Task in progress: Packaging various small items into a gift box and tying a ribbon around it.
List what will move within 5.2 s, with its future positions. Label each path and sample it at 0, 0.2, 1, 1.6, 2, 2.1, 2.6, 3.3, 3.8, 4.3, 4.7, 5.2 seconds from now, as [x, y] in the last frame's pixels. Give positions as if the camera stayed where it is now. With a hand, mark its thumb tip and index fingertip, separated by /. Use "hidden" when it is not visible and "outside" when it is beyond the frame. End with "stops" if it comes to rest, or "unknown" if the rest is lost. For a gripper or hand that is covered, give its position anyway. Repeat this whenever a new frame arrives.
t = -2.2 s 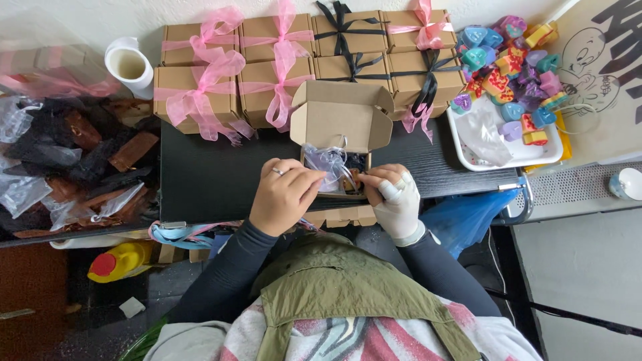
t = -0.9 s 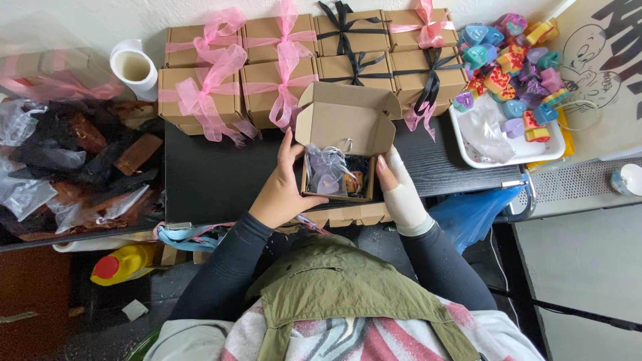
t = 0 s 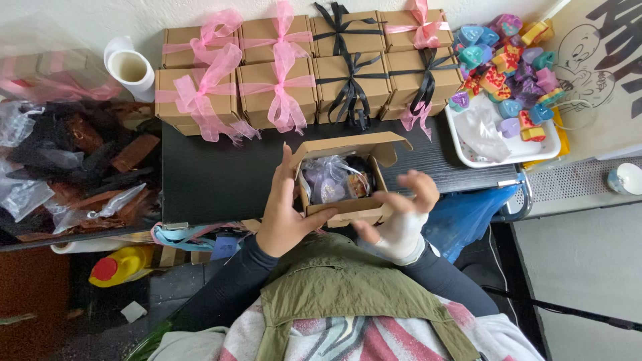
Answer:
small brown cardboard gift box: [341, 183] [348, 177] [346, 178] [338, 183] [344, 188] [345, 190] [348, 194] [349, 211] [349, 203] [346, 208] [342, 208] [337, 209]
lavender organza pouch: [327, 179] [335, 182] [334, 181] [326, 180] [330, 186] [330, 188] [334, 192] hidden hidden hidden hidden hidden
left hand: [336, 213]/[286, 147] [343, 217]/[291, 152] [347, 223]/[301, 157] [331, 207]/[300, 154] [333, 216]/[300, 156] [333, 217]/[302, 158] [336, 224]/[310, 163] [335, 230]/[320, 197] [337, 225]/[300, 161] [328, 224]/[305, 169] [326, 223]/[310, 190] [324, 227]/[314, 217]
right hand: [348, 221]/[380, 181] [312, 240]/[322, 190] [313, 247]/[323, 190] [362, 222]/[376, 204] [356, 232]/[384, 150] [357, 239]/[381, 154] [366, 244]/[386, 161] [373, 232]/[377, 192] [371, 217]/[401, 158] [368, 230]/[392, 167] [364, 229]/[379, 185] [362, 223]/[372, 206]

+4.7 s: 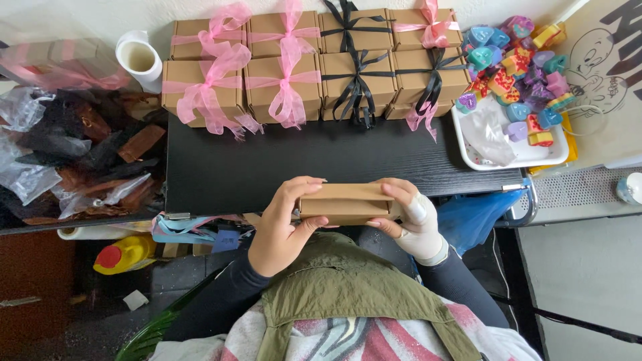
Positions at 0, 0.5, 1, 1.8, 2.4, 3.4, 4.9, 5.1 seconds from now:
small brown cardboard gift box: [345, 204] [340, 205] [338, 195] [344, 163] [339, 165] [340, 163] [340, 163] [339, 154]
light blue satin ribbon: hidden hidden hidden hidden [182, 230] [316, 221] [310, 227] [319, 222]
left hand: [328, 219]/[314, 185] [327, 222]/[317, 211] [330, 237]/[289, 156] [184, 226]/[164, 236] [167, 224]/[165, 229] [322, 230]/[309, 221] [262, 224]/[269, 223] [288, 217]/[298, 208]
right hand: [367, 226]/[383, 182] [365, 219]/[375, 202] [365, 224]/[366, 170] [360, 195]/[369, 143] [358, 195]/[366, 147] [324, 240]/[324, 230] [358, 195]/[361, 134] [347, 186]/[365, 128]

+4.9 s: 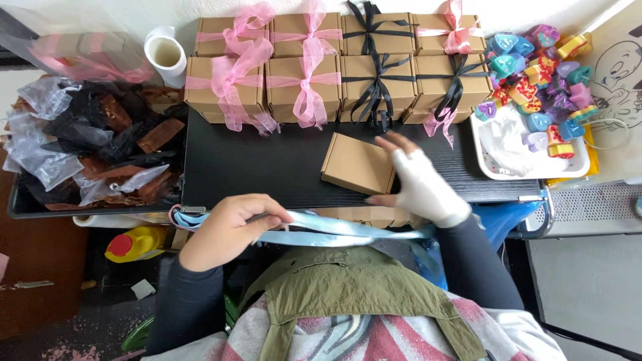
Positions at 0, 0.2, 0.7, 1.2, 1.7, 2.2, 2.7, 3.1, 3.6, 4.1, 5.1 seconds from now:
small brown cardboard gift box: [359, 163] [361, 158] [340, 178] [316, 200] [305, 200] [343, 183] [344, 180] [344, 180] [344, 187] [339, 187] [347, 180]
light blue satin ribbon: [326, 229] [335, 224] [343, 234] [359, 218] [361, 202] [387, 185] [375, 186] [395, 211] [409, 185] [430, 183] [353, 204]
left hand: [279, 223]/[286, 222] [305, 217]/[315, 209] [317, 175]/[327, 170] [294, 175]/[321, 176] [285, 172]/[313, 173] [328, 166]/[312, 146] [298, 171]/[276, 134] [419, 273]/[439, 165] [374, 227]/[386, 144] [352, 230]/[381, 181] [371, 190]/[379, 157]
right hand: [375, 200]/[381, 139] [365, 190]/[386, 133] [350, 226]/[384, 163] [362, 231]/[352, 219] [409, 203]/[419, 204] [438, 182]/[436, 163] [451, 206]/[459, 203] [395, 216]/[412, 166] [464, 162]/[445, 160] [517, 153]/[509, 147] [344, 325]/[313, 314]

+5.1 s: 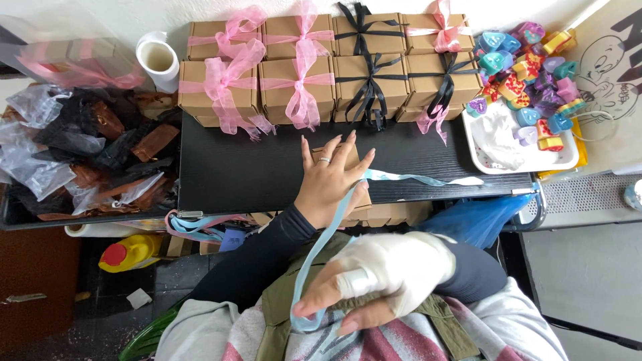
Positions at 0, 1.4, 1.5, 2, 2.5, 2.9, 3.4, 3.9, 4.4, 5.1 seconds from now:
small brown cardboard gift box: [341, 178] [372, 189] [373, 189] [391, 198] [411, 193] [437, 166] [363, 193] [353, 176] stops
light blue satin ribbon: [346, 201] [364, 193] [365, 193] [358, 194] [388, 202] [414, 178] [362, 201] [357, 176] [369, 175] [356, 182]
left hand: [366, 188]/[372, 154] [354, 177]/[356, 153] [354, 178]/[356, 155] [333, 174]/[338, 152] [352, 229]/[358, 231] [372, 228]/[380, 226] [348, 200]/[340, 167] [344, 179]/[312, 142] [379, 216]/[368, 190] [283, 138]/[284, 126]
right hand: [341, 321]/[309, 310] [389, 198]/[402, 205] [390, 201]/[397, 208] [422, 206]/[416, 214] [433, 203]/[408, 191] [427, 190]/[408, 188] [391, 196]/[387, 197] [380, 170]/[391, 185] [387, 156]/[377, 177] [392, 159]/[383, 178]

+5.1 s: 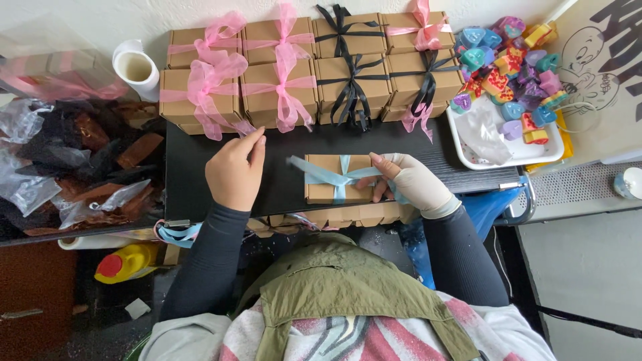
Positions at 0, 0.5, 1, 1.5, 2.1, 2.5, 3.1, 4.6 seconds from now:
small brown cardboard gift box: [339, 178] [340, 178] [345, 176] [348, 179] [354, 174] [359, 192] [340, 182] [341, 186]
light blue satin ribbon: [341, 180] [344, 179] [348, 176] [355, 160] [351, 159] [361, 178] [341, 183] [345, 186]
left hand: [264, 140]/[264, 128] [335, 178]/[327, 177] [337, 169]/[332, 167] [349, 177]/[338, 176] [344, 178]/[339, 173] [355, 182]/[347, 182] [331, 205]/[336, 159] [334, 193]/[344, 182]
right hand: [375, 156]/[367, 175] [373, 162]/[366, 179] [381, 163]/[380, 182] [377, 129]/[392, 117] [348, 191]/[351, 180] [377, 198]/[377, 202] [361, 201]/[374, 182] [353, 187]/[371, 182]

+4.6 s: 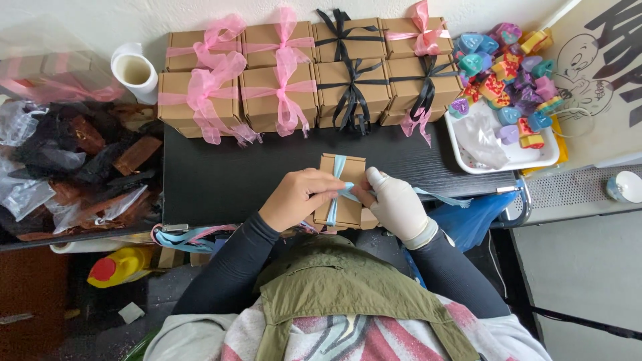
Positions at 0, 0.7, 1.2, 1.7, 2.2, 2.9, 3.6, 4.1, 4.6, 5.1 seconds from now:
left hand: [333, 197]/[343, 187] [342, 199]/[348, 175] [341, 197]/[347, 165] [336, 195]/[345, 161] [341, 193]/[346, 160] [342, 196]/[360, 180] [338, 188]/[342, 183] [340, 194]/[346, 187] [343, 192]/[341, 180] [310, 188]/[295, 169]
right hand: [351, 192]/[369, 187] [371, 166]/[364, 179] [391, 202]/[402, 195] [366, 204]/[376, 200] [375, 218]/[374, 193] [376, 173]/[370, 190] [359, 199]/[364, 201] [347, 188]/[364, 185] [347, 201]/[351, 178] [362, 186]/[369, 187]

